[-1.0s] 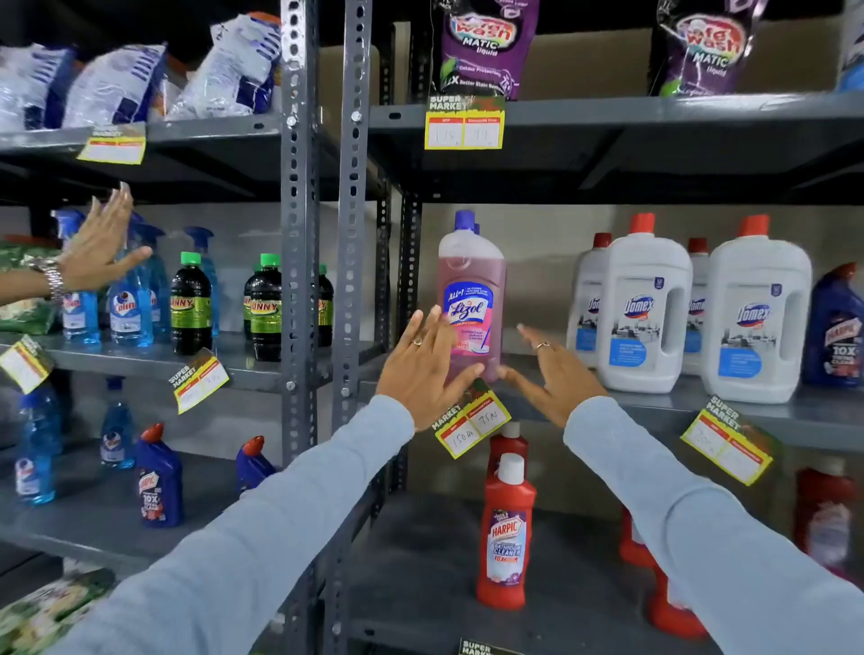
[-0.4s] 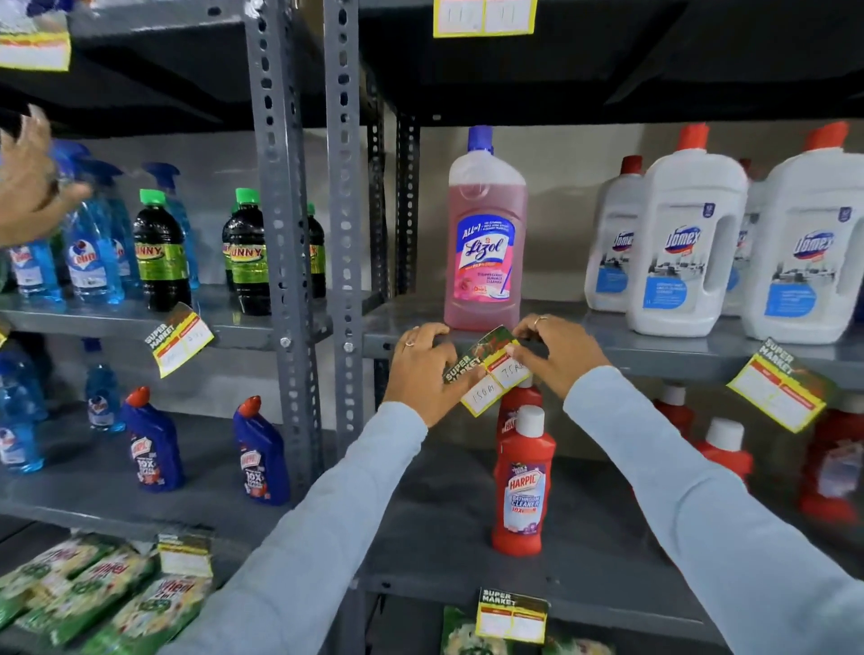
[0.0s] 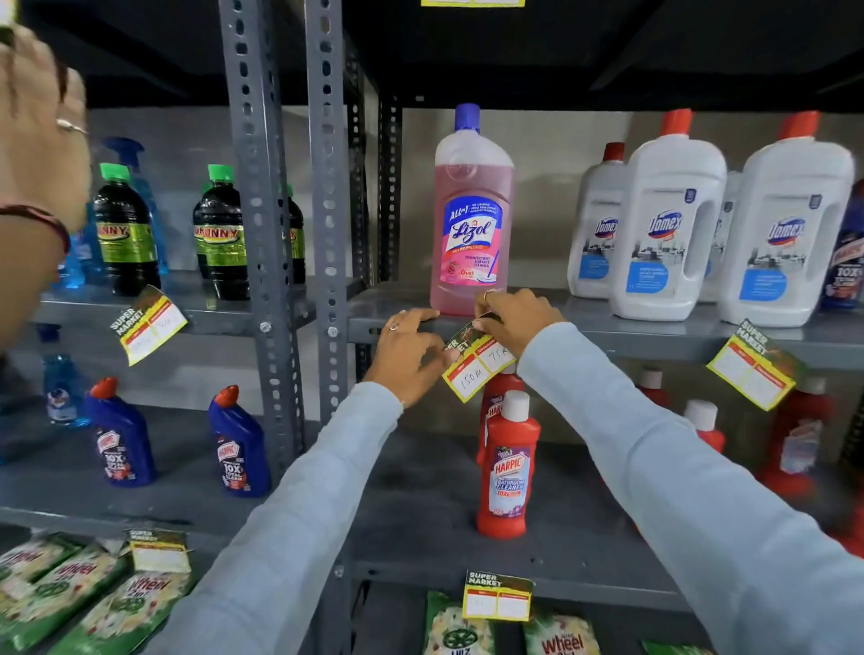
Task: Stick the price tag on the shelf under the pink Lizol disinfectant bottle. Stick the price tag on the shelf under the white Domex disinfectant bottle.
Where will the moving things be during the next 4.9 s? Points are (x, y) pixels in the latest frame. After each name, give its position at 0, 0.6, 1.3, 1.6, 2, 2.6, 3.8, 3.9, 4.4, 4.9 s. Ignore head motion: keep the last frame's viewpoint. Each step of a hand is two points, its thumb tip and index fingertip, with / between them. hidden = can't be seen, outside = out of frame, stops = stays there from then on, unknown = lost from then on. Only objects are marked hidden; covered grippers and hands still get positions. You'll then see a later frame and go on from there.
yellow and red price tag: (475, 362) (458, 384) (463, 349) stops
yellow and red price tag: (753, 367) (753, 367) (753, 367) (753, 367) (753, 367) (753, 367) (753, 387) (751, 382) (737, 372) (737, 374)
left hand: (453, 351)/(440, 364) (441, 363)/(429, 369) (450, 328)/(432, 318) (481, 324)/(449, 328) (477, 322)/(452, 322) (741, 350)/(722, 319) (746, 366)/(747, 373) (750, 354)/(751, 366) (749, 347)/(741, 350) (778, 341)/(766, 339)
right hand: (472, 323)/(479, 321) (486, 370)/(493, 368) (485, 327)/(498, 331) (490, 334)/(507, 327) (491, 335)/(504, 328) (814, 363)/(822, 354) (810, 362)/(805, 368) (810, 354)/(809, 360) (797, 345)/(826, 362) (811, 349)/(857, 374)

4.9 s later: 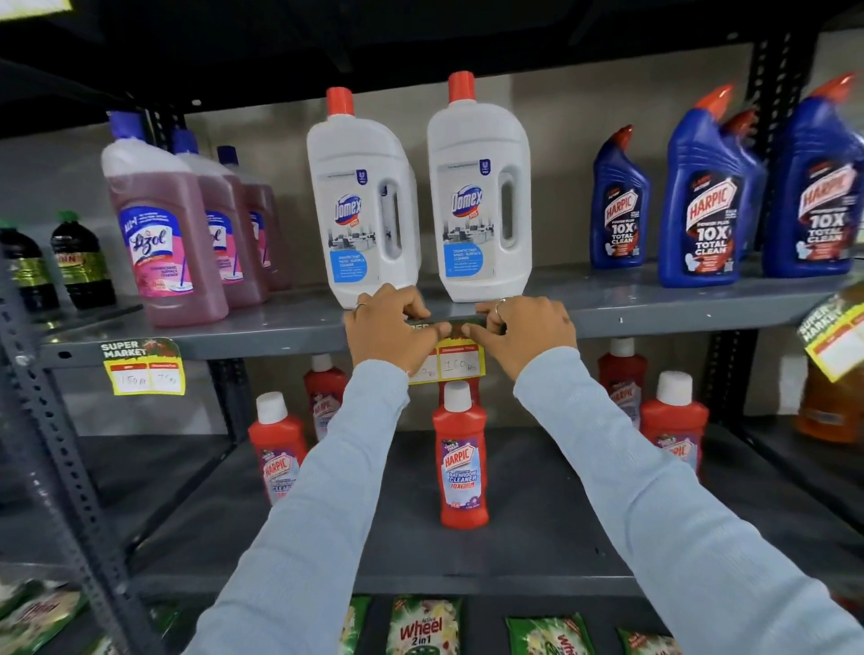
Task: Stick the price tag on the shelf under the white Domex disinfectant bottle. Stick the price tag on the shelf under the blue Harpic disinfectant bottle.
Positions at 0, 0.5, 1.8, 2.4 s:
yellow and red price tag: (450, 354) (397, 354) stops
yellow and red price tag: (836, 338) (836, 338) (737, 367) (751, 334)
left hand: (445, 319)/(426, 319) (559, 310)/(526, 303) (775, 361)/(766, 364) (817, 297)/(777, 306)
right hand: (468, 324)/(498, 346) (715, 294)/(730, 271) (848, 361)/(848, 354) (856, 292)/(862, 294)

